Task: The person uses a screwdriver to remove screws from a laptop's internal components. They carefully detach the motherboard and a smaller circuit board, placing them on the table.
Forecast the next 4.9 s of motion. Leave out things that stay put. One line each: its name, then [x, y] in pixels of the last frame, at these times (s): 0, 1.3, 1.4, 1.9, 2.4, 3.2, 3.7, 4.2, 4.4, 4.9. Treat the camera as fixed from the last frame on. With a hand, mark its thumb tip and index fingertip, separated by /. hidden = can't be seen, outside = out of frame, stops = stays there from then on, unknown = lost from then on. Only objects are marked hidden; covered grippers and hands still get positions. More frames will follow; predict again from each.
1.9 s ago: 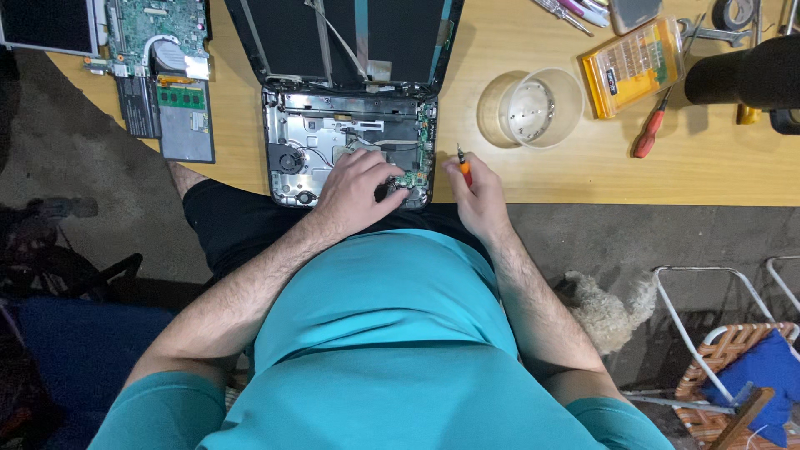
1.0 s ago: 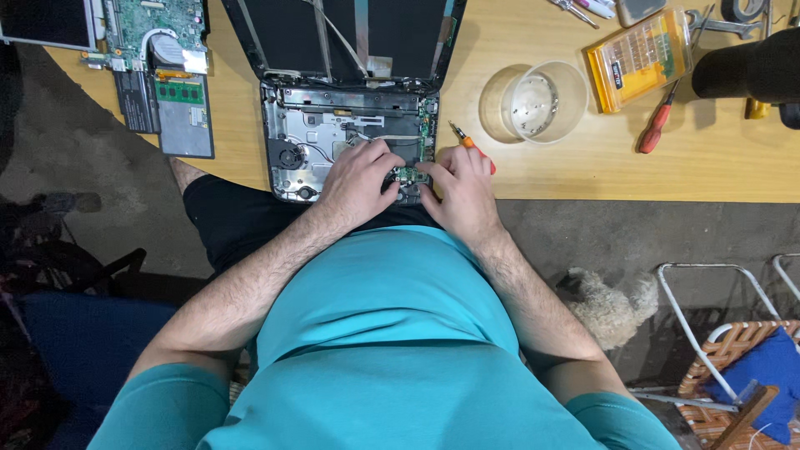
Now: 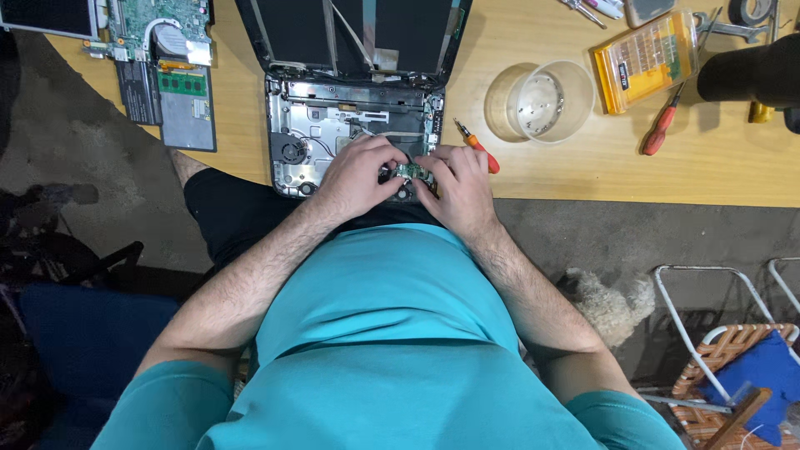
small green L-shaped circuit board: [428, 146] [434, 153] [434, 153] [434, 153] [450, 156] [425, 184] [397, 199] [431, 202] [411, 189] [345, 147]
left hand: [397, 182]/[401, 166] [398, 186]/[406, 172] [399, 186]/[406, 170] [397, 190]/[404, 174] [400, 187]/[406, 161] [389, 171]/[399, 144] [397, 179]/[402, 157] [418, 229]/[415, 162] [391, 194]/[380, 138] [361, 151]/[381, 160]
right hand: [418, 178]/[418, 158] [435, 171]/[448, 144] [436, 171]/[453, 141] [435, 157]/[446, 130] [448, 166]/[452, 156] [432, 194]/[427, 190] [412, 219]/[398, 217] [431, 186]/[436, 139] [435, 191]/[448, 157] [432, 181]/[447, 142]

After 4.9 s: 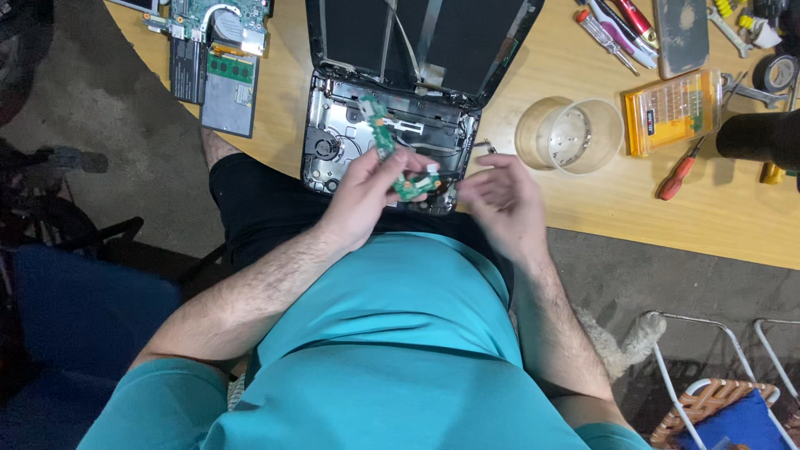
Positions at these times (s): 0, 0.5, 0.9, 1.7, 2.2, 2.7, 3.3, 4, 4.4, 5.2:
orange and red screwdriver: [501, 170] [498, 174] [553, 213] [481, 250] [482, 261] [483, 273] [485, 280] [480, 267] [477, 267] [453, 283]
small green L-shaped circuit board: [388, 150] [380, 178] [383, 175] [379, 186] [381, 190] [379, 193] [386, 196] [377, 188] [378, 182] [390, 183]
short black cable with white connectors: [459, 175] [464, 186] [470, 193] [450, 200] [453, 201] [461, 207] [466, 214] [455, 203] [445, 203] [426, 203]
left hand: [401, 156]/[417, 168] [410, 206]/[414, 193] [405, 197]/[414, 194] [398, 207]/[412, 223] [399, 211]/[411, 230] [405, 218]/[410, 231] [407, 219]/[416, 225] [396, 208]/[410, 214] [392, 196]/[402, 217] [392, 198]/[397, 234]
right hand: [461, 194]/[480, 159] [498, 181]/[500, 168] [540, 207]/[545, 204] [429, 249]/[453, 243] [428, 255]/[454, 250] [426, 265]/[458, 263] [426, 271]/[463, 266] [426, 258]/[461, 251] [424, 256]/[457, 248] [417, 280]/[425, 266]

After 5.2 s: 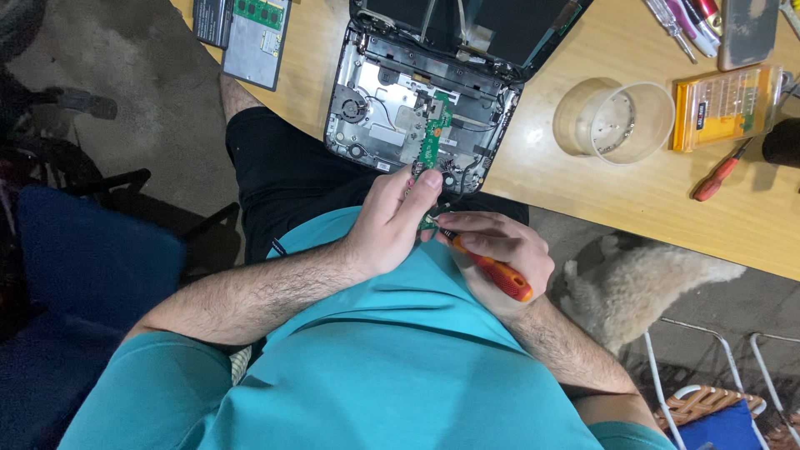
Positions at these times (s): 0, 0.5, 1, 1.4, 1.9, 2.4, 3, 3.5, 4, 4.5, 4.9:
orange and red screwdriver: [489, 265] [484, 270] [511, 260] [512, 265] [505, 267] [508, 260] [511, 254] [508, 258] [509, 258] [505, 257] [493, 277]
short black cable with white connectors: [464, 179] [461, 180] [475, 190] [484, 192] [479, 190] [480, 184] [487, 186] [489, 191] [486, 187] [485, 186] hidden
left hand: [428, 169]/[428, 208] [428, 169]/[431, 206] [426, 169]/[431, 208] [421, 173]/[426, 213] [423, 174]/[428, 212] [420, 170]/[427, 210] [443, 182]/[446, 202] [447, 191]/[447, 210] [444, 186]/[448, 206] [442, 182]/[447, 201] [432, 171]/[448, 191]
right hand: [447, 259]/[459, 245] [448, 259]/[454, 242] [458, 240]/[492, 239] [459, 247]/[492, 247] [454, 248]/[481, 247] [457, 243]/[489, 242] [456, 237]/[488, 238] [456, 238]/[484, 240] [454, 237]/[482, 240] [453, 237]/[481, 237] [452, 254]/[462, 256]

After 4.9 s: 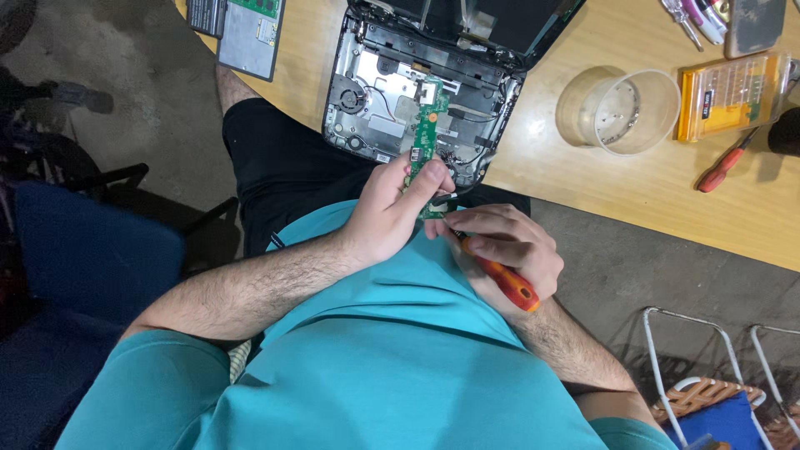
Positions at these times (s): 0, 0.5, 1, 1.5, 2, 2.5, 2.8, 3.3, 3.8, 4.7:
orange and red screwdriver: [495, 270] [485, 258] [504, 254] [510, 249] [540, 228] [506, 218] [523, 187] [489, 167] [543, 164] [524, 136]
small green L-shaped circuit board: [424, 148] [430, 150] [424, 153] [423, 150] [421, 154] [405, 144] [389, 138] [410, 114] [411, 119] [445, 142]
short black cable with white connectors: hidden hidden hidden hidden [487, 194] [474, 190] [491, 169] [445, 155] [425, 173] [449, 177]
left hand: [433, 162]/[449, 183] [442, 167]/[452, 191] [436, 162]/[451, 187] [458, 197]/[460, 197] [450, 210]/[455, 205] [426, 180]/[438, 184] [407, 165]/[406, 127] [422, 146]/[449, 111] [428, 159]/[423, 169] [449, 181]/[443, 202]
right hand: [453, 247]/[464, 249] [441, 238]/[456, 235] [452, 227]/[482, 231] [456, 238]/[488, 233] [502, 197]/[501, 188] [467, 201]/[468, 195] [485, 161]/[492, 157] [456, 152]/[469, 139] [516, 149]/[518, 158] [474, 151]/[468, 141]

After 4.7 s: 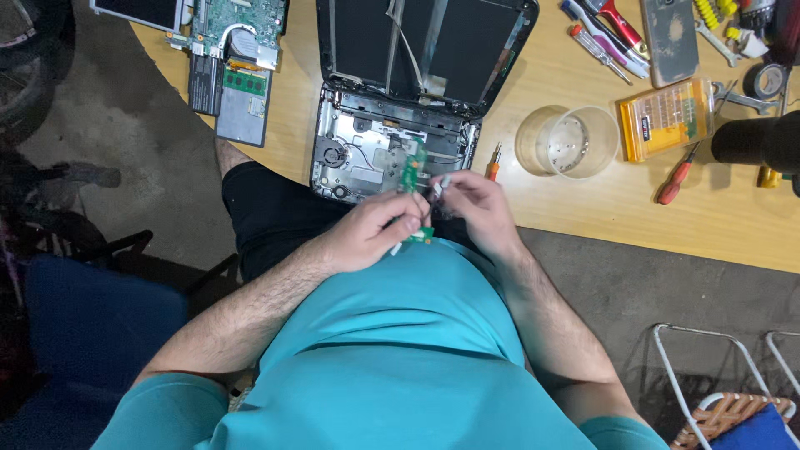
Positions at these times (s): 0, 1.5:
left hand: [419, 217]/[416, 235] [250, 116]/[242, 116]
right hand: [443, 189]/[437, 180] [415, 182]/[390, 160]

